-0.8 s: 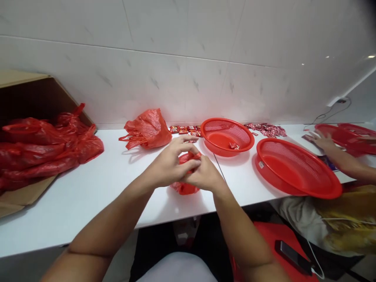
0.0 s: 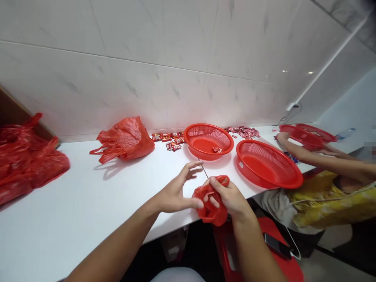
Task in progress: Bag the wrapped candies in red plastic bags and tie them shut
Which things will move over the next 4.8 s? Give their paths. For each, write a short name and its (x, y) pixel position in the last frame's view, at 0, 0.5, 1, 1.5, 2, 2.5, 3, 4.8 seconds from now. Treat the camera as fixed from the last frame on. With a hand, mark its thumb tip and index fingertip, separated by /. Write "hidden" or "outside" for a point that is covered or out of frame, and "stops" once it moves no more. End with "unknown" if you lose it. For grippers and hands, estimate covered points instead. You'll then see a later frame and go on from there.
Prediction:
red plastic bag: (211, 204) (196, 204) (214, 192) (158, 208) (46, 187) (25, 166) (25, 166) hidden
red bag stuffed with bags: (126, 139) (126, 139) (126, 139) (126, 139) (126, 139) (133, 140) (154, 161) (146, 141)
left hand: (205, 202)/(207, 171) (209, 164)/(211, 174) (187, 179)/(186, 184) (170, 222)/(171, 188) (56, 196)/(45, 202) (136, 151)/(133, 157) (158, 166)/(156, 166) (114, 178)/(117, 178)
right hand: (211, 178)/(202, 190) (212, 177)/(202, 174) (244, 195)/(240, 204) (165, 201)/(168, 217) (184, 204)/(179, 208) (192, 205)/(191, 209) (173, 198)/(184, 168) (168, 154)/(162, 154)

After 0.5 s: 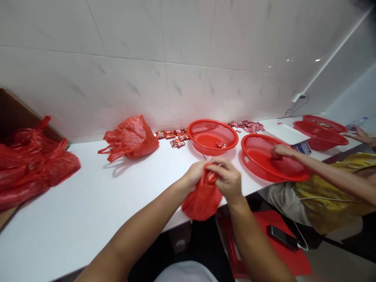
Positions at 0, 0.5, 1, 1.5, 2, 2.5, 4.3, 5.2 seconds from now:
red plastic bag: (203, 198) (219, 186) (166, 202) (59, 184) (38, 165) (38, 165) hidden hidden
red bag stuffed with bags: (133, 139) (133, 139) (133, 139) (133, 139) (138, 137) (160, 158) (150, 138) (150, 138)
red plastic bag: hidden hidden hidden hidden hidden hidden (138, 172) (166, 193)
left hand: (214, 159)/(216, 169) (192, 175)/(191, 179) (178, 215)/(178, 183) (69, 193)/(59, 199) (141, 149)/(138, 154) (164, 162)/(161, 163) (122, 175)/(125, 175) (183, 206)/(189, 200)
right hand: (217, 171)/(208, 168) (250, 189)/(246, 197) (172, 196)/(176, 211) (191, 199)/(186, 202) (198, 200)/(197, 203) (179, 193)/(189, 163) (172, 150)/(166, 151) (185, 178)/(182, 179)

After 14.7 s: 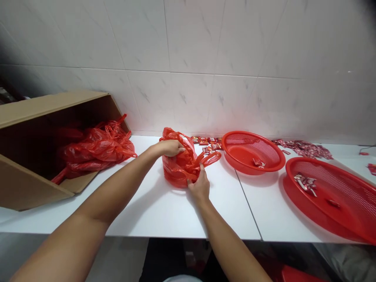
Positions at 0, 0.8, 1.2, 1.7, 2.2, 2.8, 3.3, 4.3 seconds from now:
red bag stuffed with bags: (181, 162) (185, 135) stops
red plastic bag: hidden (175, 147) (200, 189) (206, 184) (207, 180) (209, 196) (207, 199) (215, 201)
large red plastic colander: (332, 197) (332, 197) (332, 197) (332, 197) (332, 197) (332, 197) (332, 197) (341, 194)
left hand: (188, 143)/(182, 148) (146, 138)/(153, 139) (172, 182)/(172, 173) (200, 181)/(196, 167) (193, 183)/(199, 181) (197, 214)/(201, 200) (195, 209)/(200, 194) (206, 212)/(215, 199)

